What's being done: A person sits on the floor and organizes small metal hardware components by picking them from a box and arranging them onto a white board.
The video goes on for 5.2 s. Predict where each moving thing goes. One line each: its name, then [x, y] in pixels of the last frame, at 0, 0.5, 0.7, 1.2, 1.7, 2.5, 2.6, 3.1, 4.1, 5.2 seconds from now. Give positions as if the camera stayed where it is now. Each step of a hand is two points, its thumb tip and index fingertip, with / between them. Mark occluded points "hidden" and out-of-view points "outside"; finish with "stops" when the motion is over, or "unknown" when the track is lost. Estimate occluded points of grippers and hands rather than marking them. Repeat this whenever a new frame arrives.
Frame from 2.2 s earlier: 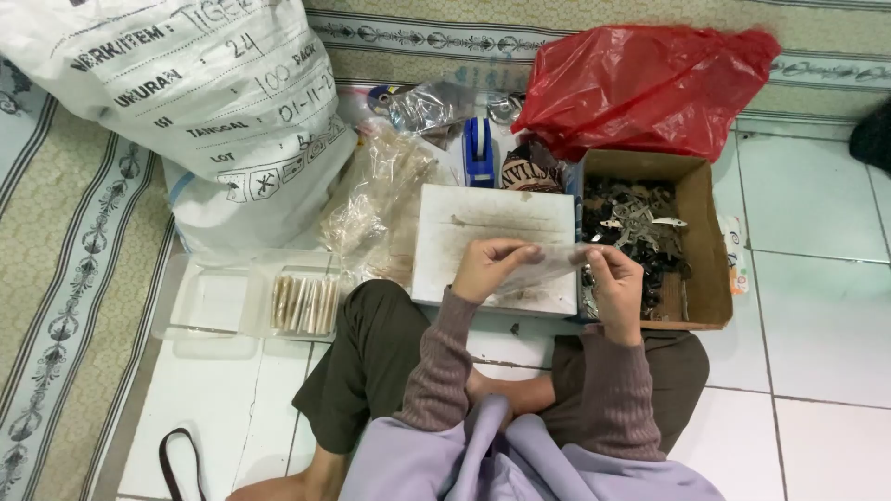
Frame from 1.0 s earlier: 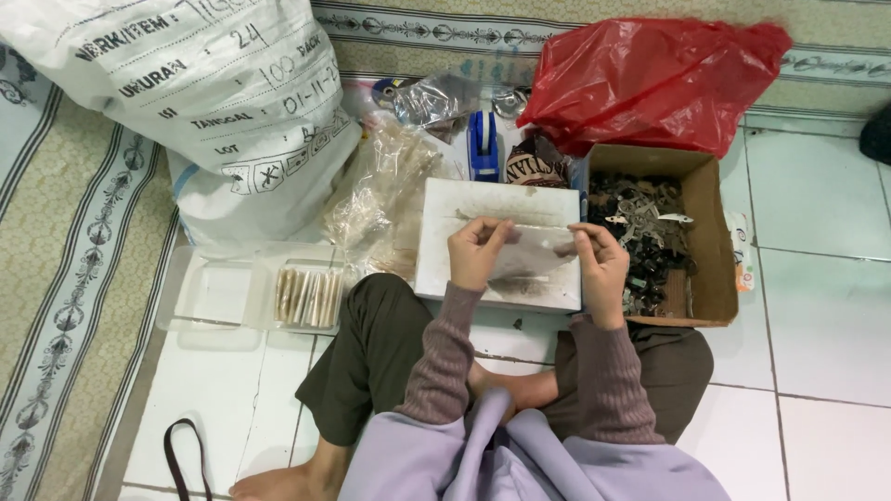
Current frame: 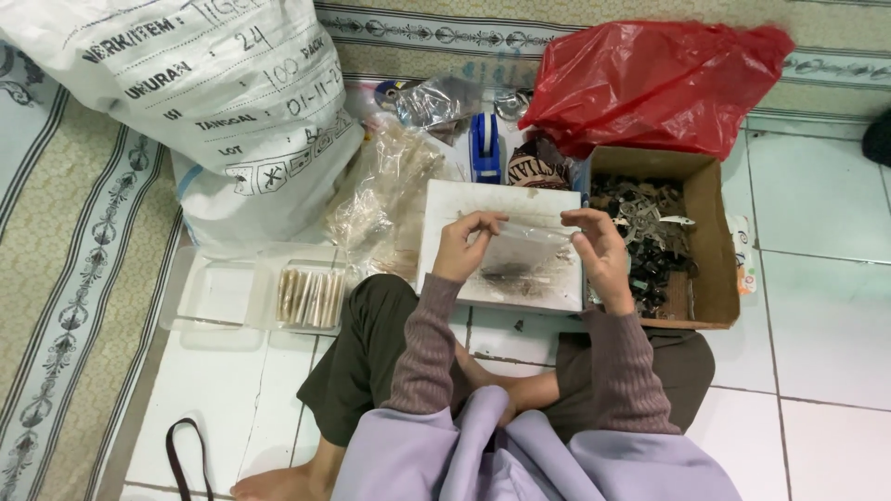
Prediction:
small clear plastic bag of metal parts: [529, 253] [524, 253] [522, 251] [521, 251] [519, 254] [517, 261] [518, 261] [512, 260] [529, 251] [553, 237]
left hand: [491, 228]/[497, 236] [514, 235]/[503, 199] [505, 227]/[509, 221] [491, 235]/[500, 240] [496, 244]/[493, 238] [488, 253]/[495, 256] [495, 262]/[497, 256] [486, 251]/[491, 242] [501, 243]/[504, 236] [550, 228]/[546, 198]
right hand: [572, 230]/[569, 214] [548, 231]/[547, 225] [552, 233]/[548, 225] [558, 241]/[550, 242] [549, 249]/[545, 230] [554, 254]/[546, 260] [552, 264]/[544, 259] [547, 256]/[545, 253] [561, 241]/[557, 239] [572, 234]/[568, 226]

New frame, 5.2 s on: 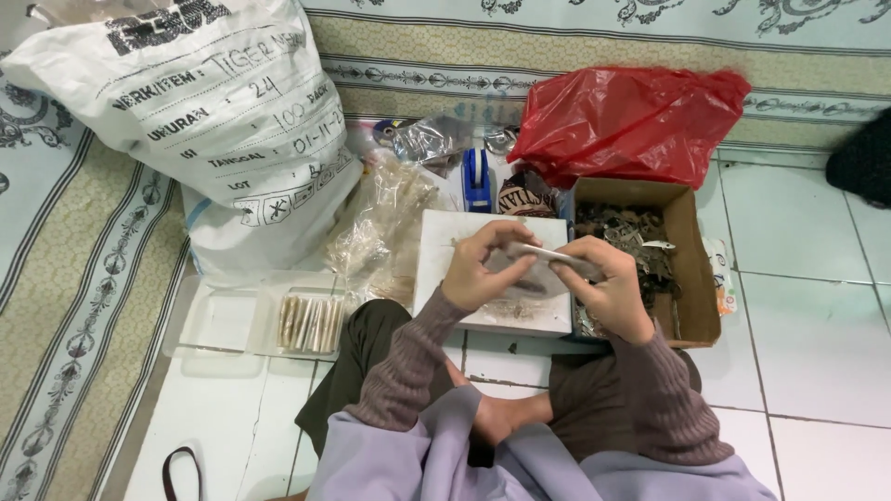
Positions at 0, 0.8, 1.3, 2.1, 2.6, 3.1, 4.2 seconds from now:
small clear plastic bag of metal parts: [540, 269] [529, 287] [528, 286] [526, 283] [522, 270] [490, 285] [501, 282]
left hand: [537, 260]/[532, 233] [539, 238]/[553, 267] [529, 249]/[539, 271] [531, 269]/[537, 260] [514, 283]/[506, 259] [471, 285]/[458, 268] [484, 294]/[470, 271]
right hand: [559, 266]/[554, 258] [561, 245]/[546, 245] [559, 270]/[555, 251] [556, 253]/[551, 244] [549, 250]/[548, 247] [505, 278]/[504, 279] [516, 258]/[516, 234]

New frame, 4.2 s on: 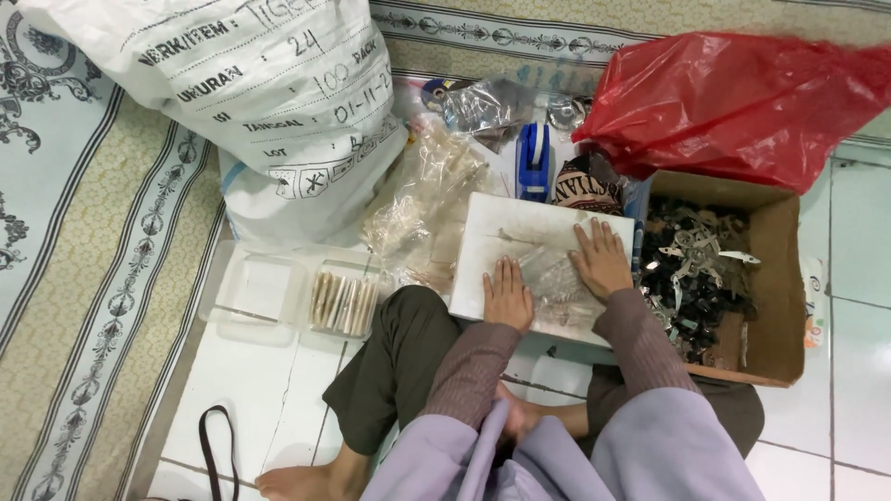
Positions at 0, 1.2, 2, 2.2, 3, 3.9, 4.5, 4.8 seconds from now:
small clear plastic bag of metal parts: [548, 276] [554, 272] [565, 270] [565, 262] [590, 299] [583, 325] [596, 335] [587, 329]
left hand: [529, 287]/[516, 260] [530, 284]/[520, 259] [543, 285]/[532, 259] [551, 284]/[523, 259] [567, 270]/[576, 269] [578, 303]/[563, 302] [562, 324]/[574, 312] [549, 317]/[562, 314]
right hand: [569, 252]/[573, 224] [568, 242]/[589, 212] [617, 253]/[632, 241] [602, 240]/[610, 229] [655, 283]/[651, 276] [640, 318]/[639, 309] [644, 337]/[640, 321] [633, 331]/[629, 333]

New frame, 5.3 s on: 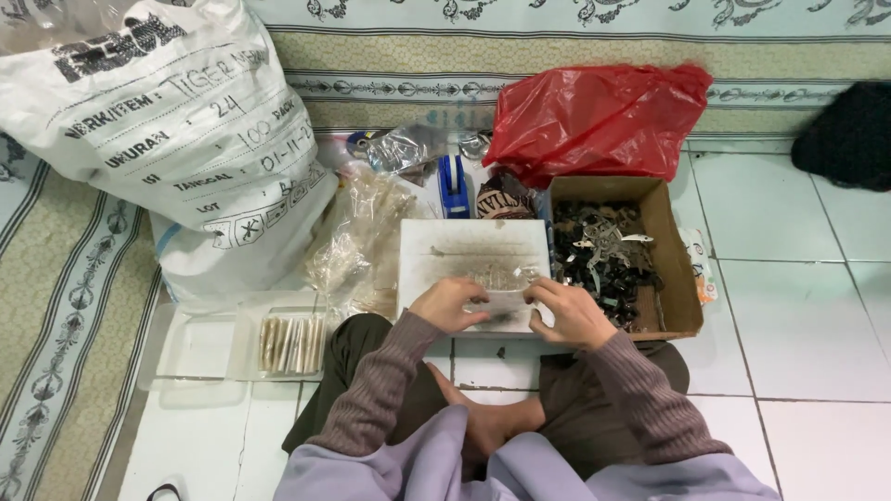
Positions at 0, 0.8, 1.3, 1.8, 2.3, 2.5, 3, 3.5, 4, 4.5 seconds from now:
small clear plastic bag of metal parts: [505, 295] [510, 279] [521, 289] [518, 270] [517, 277] [511, 280] [522, 269] stops
left hand: [488, 313]/[485, 302] [481, 272]/[485, 269] [503, 282]/[505, 272] [494, 258]/[498, 250] [500, 280]/[497, 273] [489, 264]/[495, 249] [494, 260]/[507, 254] [500, 261]/[505, 240] [498, 272]/[505, 269] [501, 262]/[504, 240]
right hand: [536, 308]/[528, 301] [552, 269]/[544, 270] [578, 257]/[552, 267] [557, 258]/[555, 250] [560, 272]/[541, 275] [546, 272]/[536, 269] [564, 258]/[549, 264] [556, 267]/[543, 261] [562, 258]/[547, 266] [555, 270]/[557, 253]

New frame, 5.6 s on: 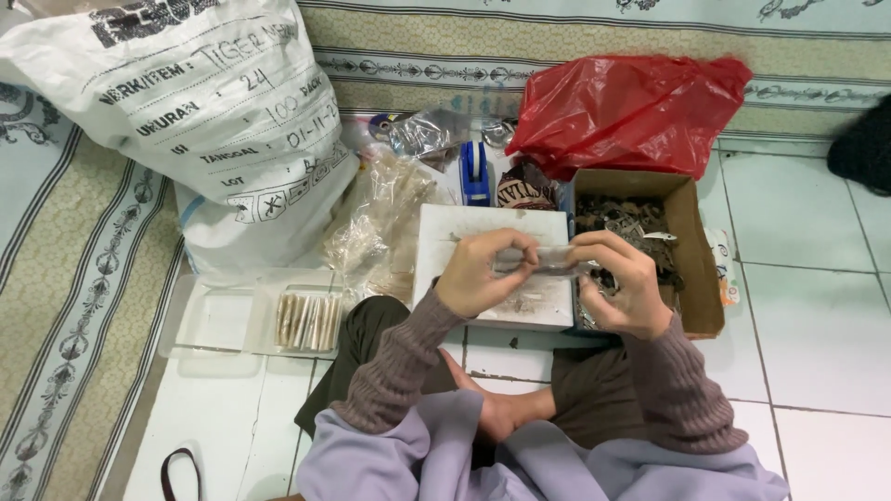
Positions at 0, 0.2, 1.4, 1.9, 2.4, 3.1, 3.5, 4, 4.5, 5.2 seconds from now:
small clear plastic bag of metal parts: [547, 260] [547, 261] [545, 271] [544, 261] [531, 251] [448, 252] [450, 246] [451, 247] stops
left hand: [535, 263]/[534, 259] [530, 254]/[538, 243] [546, 261]/[531, 289] [533, 254]/[542, 253] [527, 247]/[530, 236] [445, 248]/[444, 245] [446, 248]/[447, 246] [446, 250]/[448, 248] stops
right hand: [578, 272]/[566, 265] [568, 260]/[574, 229] [584, 254]/[566, 259] [569, 258]/[566, 245] [553, 246]/[548, 238] [507, 199]/[510, 195] [481, 186]/[489, 189] [478, 183]/[488, 190] [492, 178]/[497, 182] [492, 173]/[503, 177]

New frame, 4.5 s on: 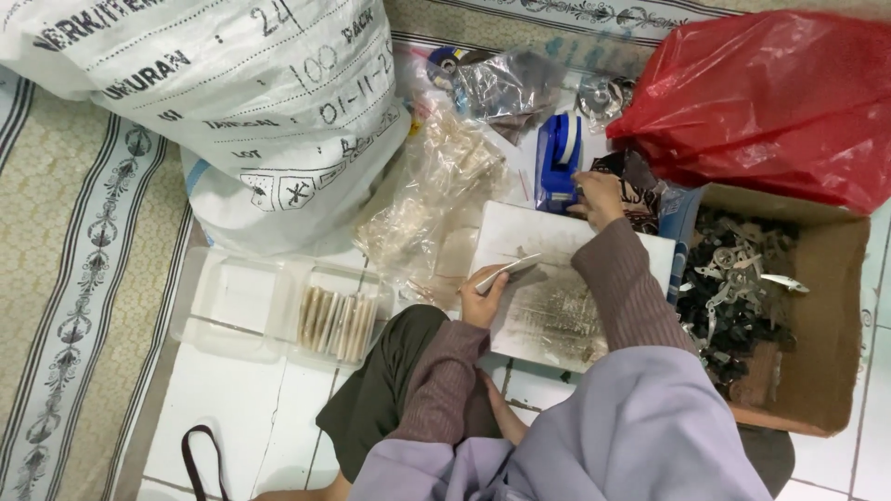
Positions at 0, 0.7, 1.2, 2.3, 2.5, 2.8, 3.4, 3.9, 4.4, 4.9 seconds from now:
small clear plastic bag of metal parts: [514, 271] [512, 277] [514, 277] [514, 279] [513, 279] [514, 278] [512, 271] [549, 300] [590, 362] [607, 372]
left hand: [506, 273]/[510, 268] [506, 280]/[510, 276] [507, 277]/[510, 273] [508, 278]/[511, 274] [508, 278]/[511, 273] [508, 278]/[510, 273] [501, 269]/[493, 266] [549, 292]/[546, 286] [561, 328]/[556, 384] [584, 362]/[572, 420]
right hand: [575, 173]/[579, 175] [577, 167]/[588, 169] [592, 167]/[595, 164] [582, 205]/[588, 204] [581, 203]/[588, 201] [599, 204]/[598, 211] [624, 248]/[621, 246] [569, 313]/[566, 306] [597, 354]/[596, 345] [617, 362]/[615, 354]

